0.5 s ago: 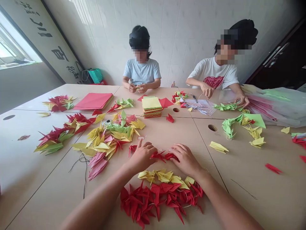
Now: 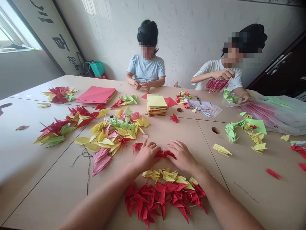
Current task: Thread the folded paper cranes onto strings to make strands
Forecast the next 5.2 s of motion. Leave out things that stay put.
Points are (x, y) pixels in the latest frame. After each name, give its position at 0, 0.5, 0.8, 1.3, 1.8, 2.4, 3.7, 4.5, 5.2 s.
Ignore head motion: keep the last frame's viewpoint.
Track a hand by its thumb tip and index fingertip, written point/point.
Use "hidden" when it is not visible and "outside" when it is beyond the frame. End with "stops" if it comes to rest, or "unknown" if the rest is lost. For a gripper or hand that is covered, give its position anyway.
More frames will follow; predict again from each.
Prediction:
short strand of red paper cranes: (160, 153) (160, 153) (159, 151) (152, 151) (151, 151) (148, 149) (165, 149) stops
left hand: (160, 158)/(161, 154) (158, 156)/(162, 145) (159, 158)/(164, 144) (140, 153)/(150, 141) (140, 152)/(149, 139) (144, 151)/(148, 138) (148, 150)/(148, 141) stops
right hand: (170, 155)/(165, 151) (161, 157)/(161, 152) (165, 151)/(162, 151) (158, 152)/(155, 150) (160, 149)/(156, 150) (152, 150)/(151, 151) (193, 160)/(189, 161) (195, 159)/(192, 153) (198, 159)/(188, 155)

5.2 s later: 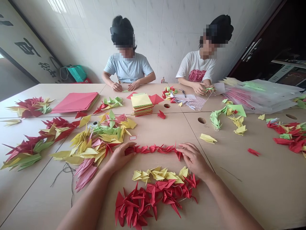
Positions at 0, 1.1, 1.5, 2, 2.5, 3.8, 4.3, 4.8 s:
short strand of red paper cranes: (155, 149) (149, 151) (147, 151) (142, 152) (155, 152) (158, 151) (159, 151) (157, 149)
left hand: (136, 153)/(136, 144) (134, 155)/(136, 146) (133, 156)/(136, 146) (134, 157)/(136, 144) (133, 158)/(136, 140) (137, 151)/(137, 143) stops
right hand: (186, 153)/(176, 150) (159, 159)/(159, 149) (153, 159)/(154, 149) (141, 163)/(140, 150) (133, 162)/(132, 155) (190, 148)/(186, 149) (204, 141)/(201, 141) (193, 151)/(190, 147)

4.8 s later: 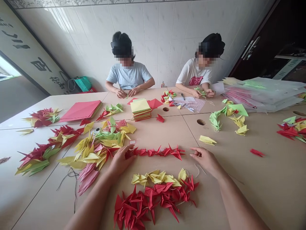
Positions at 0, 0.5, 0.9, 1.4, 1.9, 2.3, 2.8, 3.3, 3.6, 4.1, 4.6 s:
short strand of red paper cranes: (156, 152) (154, 153) (160, 156) (164, 131) (169, 132) (170, 128) (161, 138) (164, 146) stops
left hand: (135, 155)/(134, 145) (130, 160)/(131, 154) (132, 154)/(132, 155) (129, 127)/(128, 128) (127, 127)/(129, 129) (130, 131)/(130, 130) (137, 135)/(136, 138) (140, 140)/(139, 139) (140, 142)/(142, 139) (146, 151)/(147, 141) (156, 152)/(156, 141)
right hand: (191, 154)/(189, 149) (192, 152)/(192, 154) (195, 144)/(193, 144) (217, 116)/(216, 115) (220, 114)/(222, 113) (230, 111)/(233, 112) (192, 133)/(194, 135) (194, 142)/(196, 144) (194, 142)/(196, 145) (193, 143)/(194, 146) (193, 143)/(193, 146)

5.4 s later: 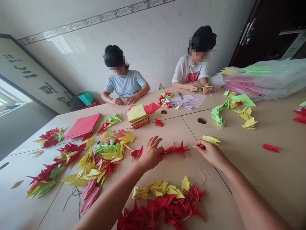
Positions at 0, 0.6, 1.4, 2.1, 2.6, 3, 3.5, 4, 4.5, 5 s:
short strand of red paper cranes: (165, 151) (165, 152) (156, 152) (154, 154) (155, 155) (160, 159) (162, 156) (163, 158) (163, 161) (164, 154)
left hand: (163, 156)/(165, 152) (174, 155)/(173, 145) (183, 151)/(182, 150) (178, 153)/(180, 148) (182, 157)/(179, 147) (180, 162)/(178, 152) (172, 156)/(174, 142) (164, 172)/(164, 148) (145, 168)/(147, 153) (140, 163)/(142, 156)
right hand: (194, 146)/(196, 149) (193, 146)/(195, 149) (193, 146)/(195, 150) (195, 144)/(199, 149) (196, 145)/(199, 149) (196, 144)/(199, 149) (196, 144)/(200, 148) (192, 154)/(187, 151) (189, 154)/(190, 157) (192, 151)/(193, 154)

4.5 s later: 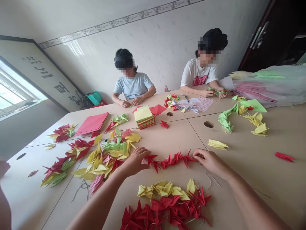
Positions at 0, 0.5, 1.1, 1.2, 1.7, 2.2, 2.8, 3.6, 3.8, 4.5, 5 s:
short strand of red paper cranes: (168, 161) (169, 155) (172, 155) stops
left hand: (150, 167)/(152, 153) (146, 162)/(148, 155) (153, 163)/(156, 151) (153, 161)/(156, 154) (150, 161)/(151, 155) (160, 159)/(160, 153) (167, 161)/(168, 150) (170, 161)/(169, 149) (177, 161)/(176, 152) (173, 160)/(169, 151) (177, 158)/(176, 153)

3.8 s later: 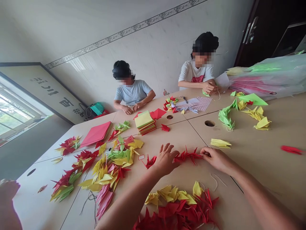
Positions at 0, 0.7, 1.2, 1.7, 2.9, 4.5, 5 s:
short strand of red paper cranes: (176, 158) (174, 159) (176, 157) (173, 159) (170, 161) (196, 114) (209, 116)
left hand: (180, 164)/(179, 155) (176, 164)/(172, 155) (181, 161)/(179, 156) (185, 163)/(182, 151) (196, 165)/(194, 154) (146, 164)/(147, 161) (147, 164)/(149, 163)
right hand: (202, 154)/(202, 157) (201, 154)/(203, 158) (202, 155)/(202, 158) (202, 154)/(202, 158) (196, 158)/(198, 162) (206, 75)/(210, 77) (219, 124)/(221, 126)

